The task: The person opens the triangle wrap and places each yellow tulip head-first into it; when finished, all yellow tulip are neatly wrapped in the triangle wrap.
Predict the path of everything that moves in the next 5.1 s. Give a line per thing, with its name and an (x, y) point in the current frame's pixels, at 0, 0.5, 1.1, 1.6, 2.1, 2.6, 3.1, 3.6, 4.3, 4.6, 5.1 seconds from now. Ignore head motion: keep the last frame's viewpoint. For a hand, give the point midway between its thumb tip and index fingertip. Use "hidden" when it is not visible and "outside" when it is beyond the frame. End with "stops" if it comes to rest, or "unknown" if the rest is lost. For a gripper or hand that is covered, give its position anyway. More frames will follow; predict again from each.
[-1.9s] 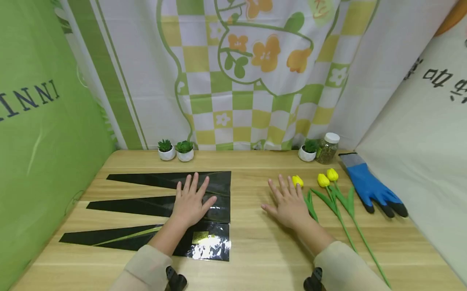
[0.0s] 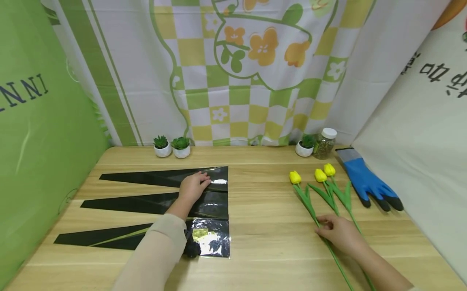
yellow tulip: (314, 216) (315, 215) (294, 178) (283, 167) (277, 166) (263, 172) (254, 176) stops
right hand: (318, 223) (318, 218) (292, 184) (283, 169) (273, 168) (259, 174) (249, 178) (249, 179) (262, 171) (266, 174) (266, 177)

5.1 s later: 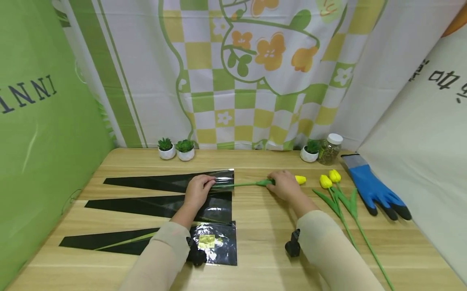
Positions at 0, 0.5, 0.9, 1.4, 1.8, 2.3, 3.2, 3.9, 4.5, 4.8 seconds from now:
yellow tulip: (260, 184) (253, 185) (239, 186) (237, 187) (237, 186) (238, 187) (219, 181) (201, 183) (195, 183) (195, 184)
right hand: (270, 181) (262, 185) (249, 185) (245, 184) (263, 178) (276, 182) (253, 178) (239, 181) stops

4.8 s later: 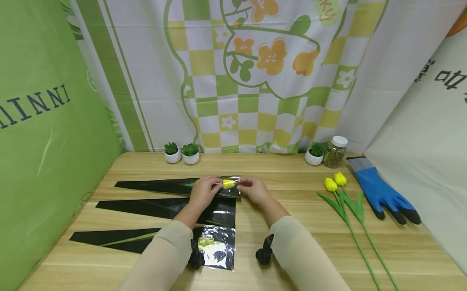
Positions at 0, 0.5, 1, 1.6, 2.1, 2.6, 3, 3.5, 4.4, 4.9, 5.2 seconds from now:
yellow tulip: (199, 186) (198, 185) (197, 179) (196, 175) (197, 175) (191, 175) stops
yellow tulip: (346, 219) (346, 219) (346, 219) (346, 219) (352, 224) (346, 217) (325, 200) (303, 186) (295, 185) (298, 187) (289, 191)
black triangular flower wrap: (183, 187) (182, 186) (183, 180) (182, 177) stops
left hand: (227, 183) (228, 183) (228, 179) (226, 175) (226, 174) (224, 173) (228, 189) (229, 205) (229, 210) (228, 207) (229, 204)
right hand: (241, 185) (266, 187) (309, 206) (349, 223) (352, 232) (348, 226) (325, 210) (298, 195) (288, 190) (285, 192) (278, 194)

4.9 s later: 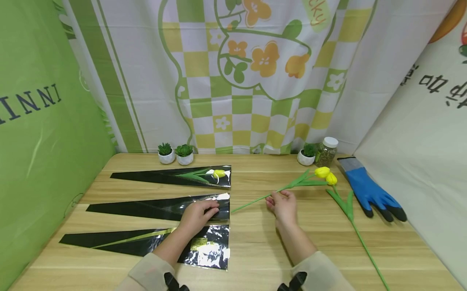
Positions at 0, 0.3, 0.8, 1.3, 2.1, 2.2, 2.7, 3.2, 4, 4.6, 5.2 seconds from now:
yellow tulip: (290, 186) (282, 189) (270, 194) (266, 199) (264, 201) (264, 201) (267, 199) (266, 201) (252, 206) (235, 208) (234, 208)
right hand: (278, 191) (271, 194) (259, 199) (255, 203) (268, 191) (270, 190) (273, 196) (273, 200) (255, 206) (241, 208) (268, 195)

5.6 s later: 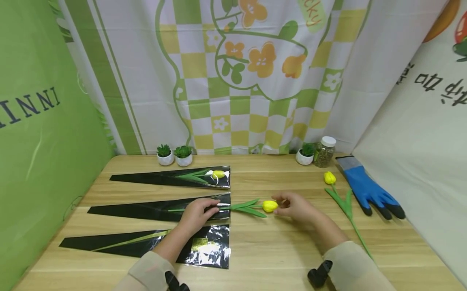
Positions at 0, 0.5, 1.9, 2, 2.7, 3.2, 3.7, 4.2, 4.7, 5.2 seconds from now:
yellow tulip: (233, 208) (233, 207) (206, 207) (203, 207) (192, 207) (189, 207) (185, 204) (182, 200) stops
black triangular flower wrap: (166, 210) (167, 208) (168, 207) (168, 207) (168, 207) (168, 207) (169, 204) (168, 199) stops
left hand: (223, 205) (224, 206) (226, 202) (226, 202) (225, 202) (226, 203) (225, 203) (223, 199) (224, 196) (223, 194)
right hand: (275, 204) (271, 206) (240, 204) (238, 205) (231, 205) (231, 206) (252, 202) (287, 202) (325, 207) (351, 217)

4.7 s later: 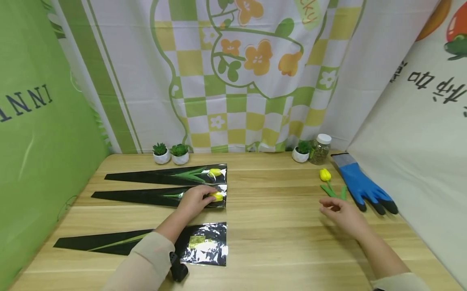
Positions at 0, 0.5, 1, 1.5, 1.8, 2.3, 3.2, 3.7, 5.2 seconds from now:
yellow tulip: (342, 201) (342, 201) (342, 201) (346, 215) (346, 214) (343, 214) (324, 201) (293, 205) (264, 216)
black triangular wrap with gold stripe: (136, 240) (136, 240) (136, 240) (136, 240) (144, 246) (146, 244) (154, 238) (154, 237) hidden
left hand: (221, 194) (220, 192) (211, 207) (215, 230) (215, 234) (215, 236) (220, 225) (220, 224) unknown
right hand: (321, 203) (346, 214) (348, 218) (348, 220) (349, 219) (346, 217) (317, 208) (289, 207) (258, 220)

